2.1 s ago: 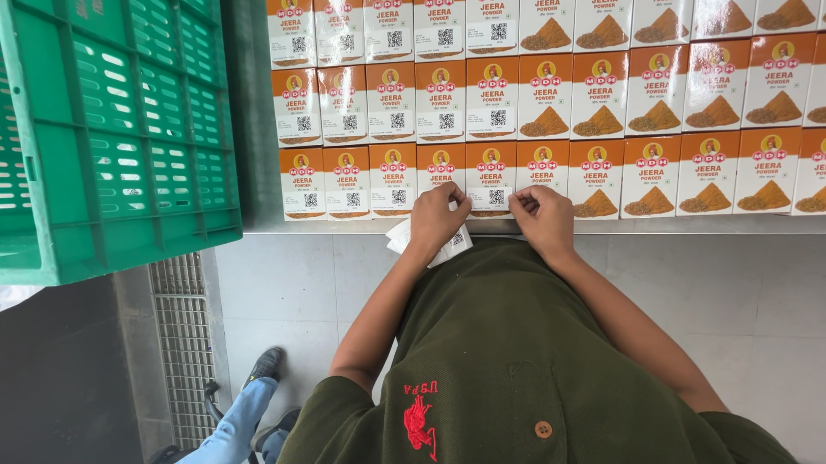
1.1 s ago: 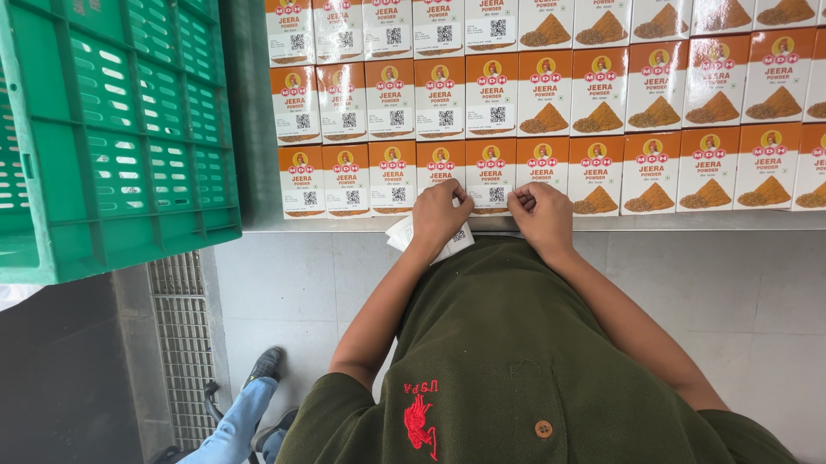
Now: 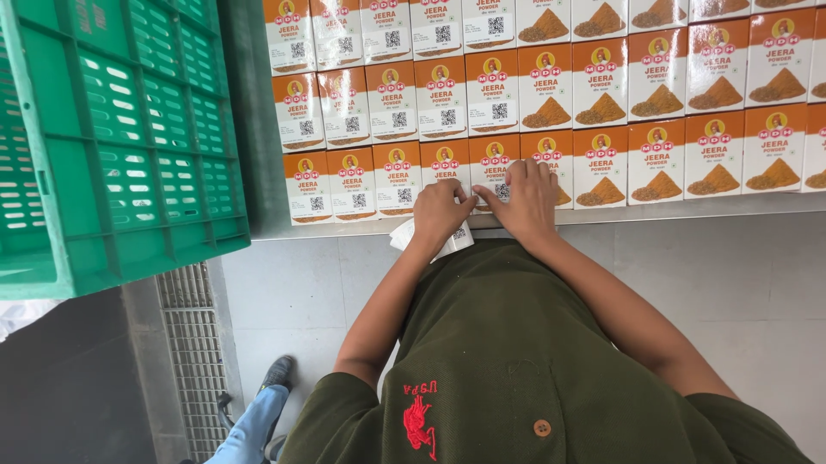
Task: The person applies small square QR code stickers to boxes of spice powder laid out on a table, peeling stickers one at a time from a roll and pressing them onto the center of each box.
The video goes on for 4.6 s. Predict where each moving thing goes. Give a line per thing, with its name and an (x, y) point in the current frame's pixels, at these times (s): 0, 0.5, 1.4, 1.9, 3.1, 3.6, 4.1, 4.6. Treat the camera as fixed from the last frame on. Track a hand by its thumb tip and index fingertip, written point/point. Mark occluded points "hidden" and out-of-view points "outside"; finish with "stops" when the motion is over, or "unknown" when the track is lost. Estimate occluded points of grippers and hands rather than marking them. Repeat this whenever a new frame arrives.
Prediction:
white backing strip of QR stickers: (436, 240) (433, 239) (446, 251) (495, 264) (560, 211) (534, 209) stops
white QR code sticker: hidden hidden hidden hidden (566, 157) (546, 138) (543, 142) (548, 146)
left hand: (474, 199)/(460, 204) (474, 201)/(460, 207) (443, 208)/(433, 205) (488, 196)/(481, 206) (537, 192)/(528, 185) (531, 173)/(519, 162) (534, 189)/(538, 173) (538, 198)/(551, 179)
right hand: (477, 188)/(511, 186) (517, 179)/(546, 188) (506, 196)/(537, 199) (517, 252)/(508, 268) (614, 175)/(595, 172) (571, 171)/(588, 160) (558, 181)/(558, 166) (570, 187)/(573, 172)

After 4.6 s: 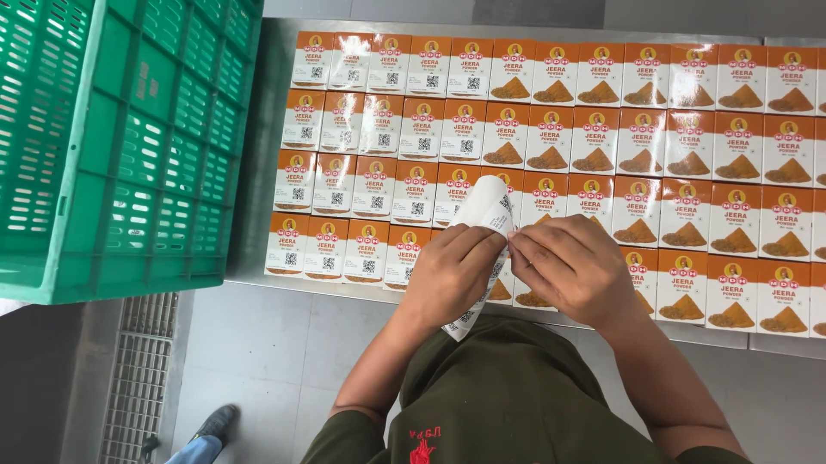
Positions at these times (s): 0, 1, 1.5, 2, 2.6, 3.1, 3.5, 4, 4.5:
white backing strip of QR stickers: (485, 258) (489, 265) (488, 264) (497, 260) (486, 251) (425, 232) (429, 261) (444, 262) (447, 265)
white QR code sticker: (501, 210) (509, 220) (515, 223) (539, 221) (578, 185) (579, 195) (560, 196) (526, 214) (527, 198)
left hand: (490, 254)/(500, 238) (496, 261)/(504, 247) (496, 256)/(504, 244) (506, 255)/(503, 247) (488, 243)/(485, 236) (396, 214)/(382, 193) (439, 211)/(448, 195) (516, 211)/(517, 215) (509, 207)/(503, 209)
right hand: (514, 247)/(516, 234) (524, 256)/(524, 245) (531, 237)/(537, 234) (555, 216)/(562, 211) (599, 190)/(606, 189) (613, 189)/(618, 191) (576, 196)/(583, 191) (531, 218)/(538, 219) (546, 211)/(552, 204)

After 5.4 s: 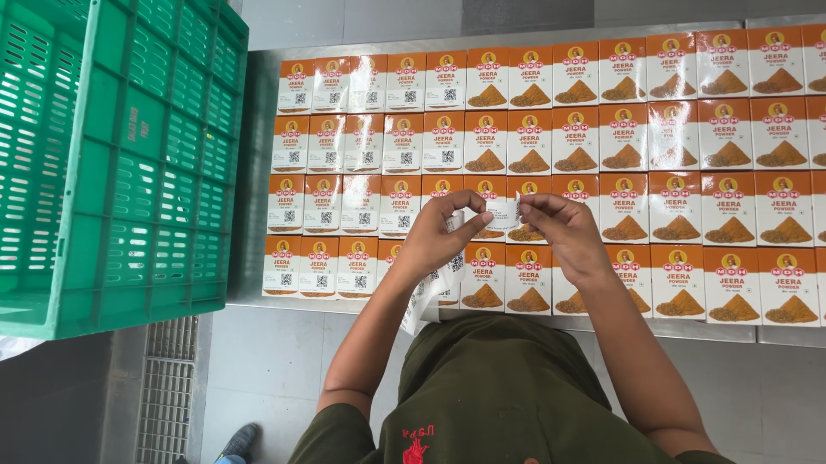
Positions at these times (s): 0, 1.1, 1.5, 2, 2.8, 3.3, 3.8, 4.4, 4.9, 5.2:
white backing strip of QR stickers: (434, 277) (418, 241) (432, 232) (435, 214) (439, 209) (440, 215) (438, 215) (439, 216) (441, 218) (445, 221)
white QR code sticker: (505, 211) (491, 128) (485, 107) (481, 90) (481, 87) (481, 88) (481, 88) (478, 96) stops
left hand: (490, 217)/(484, 219) (471, 129)/(463, 130) (469, 114)/(460, 116) (465, 96)/(458, 100) (464, 92)/(457, 96) (465, 95)/(455, 95) (468, 95)/(441, 91) (468, 96)/(443, 97) (461, 90)/(446, 105) (455, 94)/(445, 113)
right hand: (527, 211)/(519, 202) (513, 132)/(513, 134) (506, 106)/(506, 112) (502, 89)/(502, 92) (501, 89)/(503, 91) (497, 88)/(501, 92) (486, 90)/(498, 87) (477, 102)/(493, 83) (490, 100)/(503, 86) (494, 150)/(482, 166)

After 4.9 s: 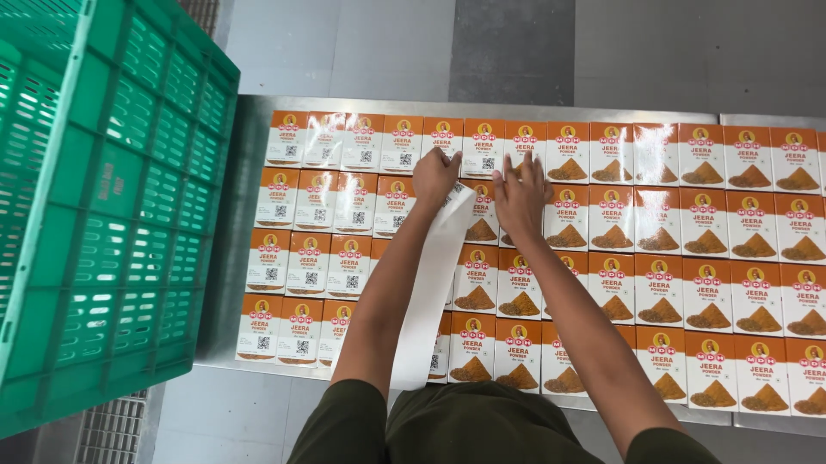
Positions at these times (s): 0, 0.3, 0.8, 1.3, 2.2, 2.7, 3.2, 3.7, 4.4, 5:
white backing strip of QR stickers: (434, 281) (440, 295) (455, 319) (457, 332) (421, 335) (414, 335) (414, 341) (416, 340) (444, 334) (399, 306)
white QR code sticker: hidden hidden (473, 262) (479, 286) (481, 326) (479, 330) (480, 329) (487, 325) (514, 296) (543, 289)
left hand: (461, 155)/(445, 168) (458, 170)/(446, 186) (460, 245)/(434, 231) (474, 312)/(465, 298) (479, 339)/(480, 331) (475, 343)/(477, 333) (479, 343)/(478, 334) (480, 338)/(477, 323) (462, 327)/(455, 306) (386, 295)/(387, 291)
right hand: (491, 173)/(503, 157) (494, 231)/(481, 241) (496, 287)/(483, 286) (505, 311)/(511, 316) (492, 338)/(489, 328) (490, 341)/(487, 332) (490, 340)/(488, 332) (494, 329)/(494, 323) (539, 303)/(538, 300) (568, 293)/(567, 287)

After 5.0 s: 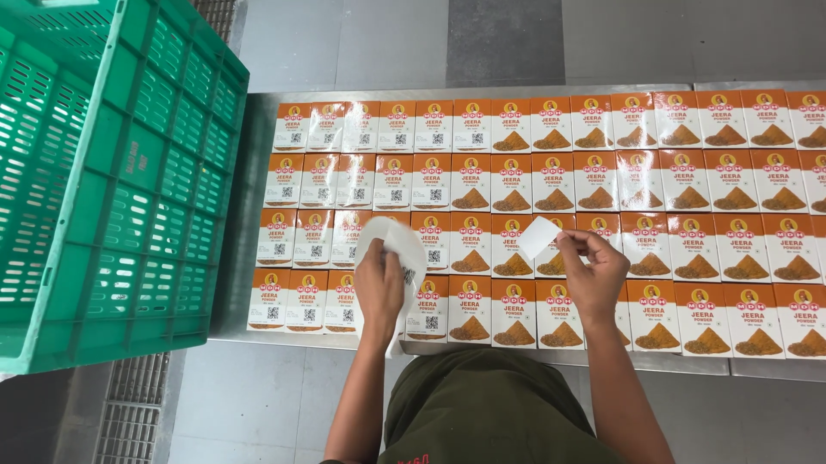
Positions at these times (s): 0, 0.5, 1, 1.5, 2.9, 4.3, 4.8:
white backing strip of QR stickers: (401, 264) (361, 316) (388, 316) (384, 312) (382, 313) (365, 279) (366, 264)
white QR code sticker: (538, 237) (524, 251) (493, 265) (479, 265) (480, 263) (472, 206) (470, 192)
left hand: (389, 253)/(390, 251) (447, 272)/(452, 263) (485, 262)/(489, 265) (473, 257)/(475, 258) (474, 260)/(475, 263) (453, 210)/(448, 216) (451, 199)/(447, 205)
right hand: (561, 237)/(561, 233) (537, 243)/(539, 238) (498, 269)/(501, 264) (495, 277)/(500, 273) (501, 266)/(488, 266) (490, 210)/(493, 209) (487, 196)/(490, 194)

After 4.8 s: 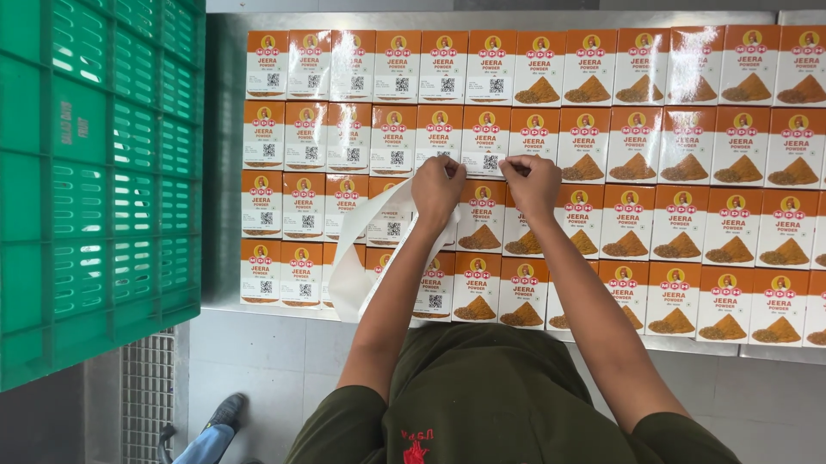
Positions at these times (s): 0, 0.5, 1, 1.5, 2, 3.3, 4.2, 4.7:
white backing strip of QR stickers: (368, 238) (368, 234) (368, 233) (369, 233) (369, 233) (441, 268) (445, 296) (435, 297)
white QR code sticker: (484, 162) (483, 161) (482, 160) (485, 159) (488, 164) (477, 197) stops
left hand: (462, 167)/(456, 173) (463, 166)/(456, 171) (465, 165)/(456, 169) (467, 167)/(453, 174) (468, 168)/(453, 168) (441, 217)/(452, 203) (467, 274)/(465, 259) (469, 291)/(475, 279)
right hand: (502, 163)/(505, 160) (502, 161)/(504, 160) (501, 160)/(505, 159) (500, 163)/(506, 164) (476, 186)/(479, 163) (483, 256)/(480, 256) (487, 276)/(489, 265) (486, 290)/(486, 281)

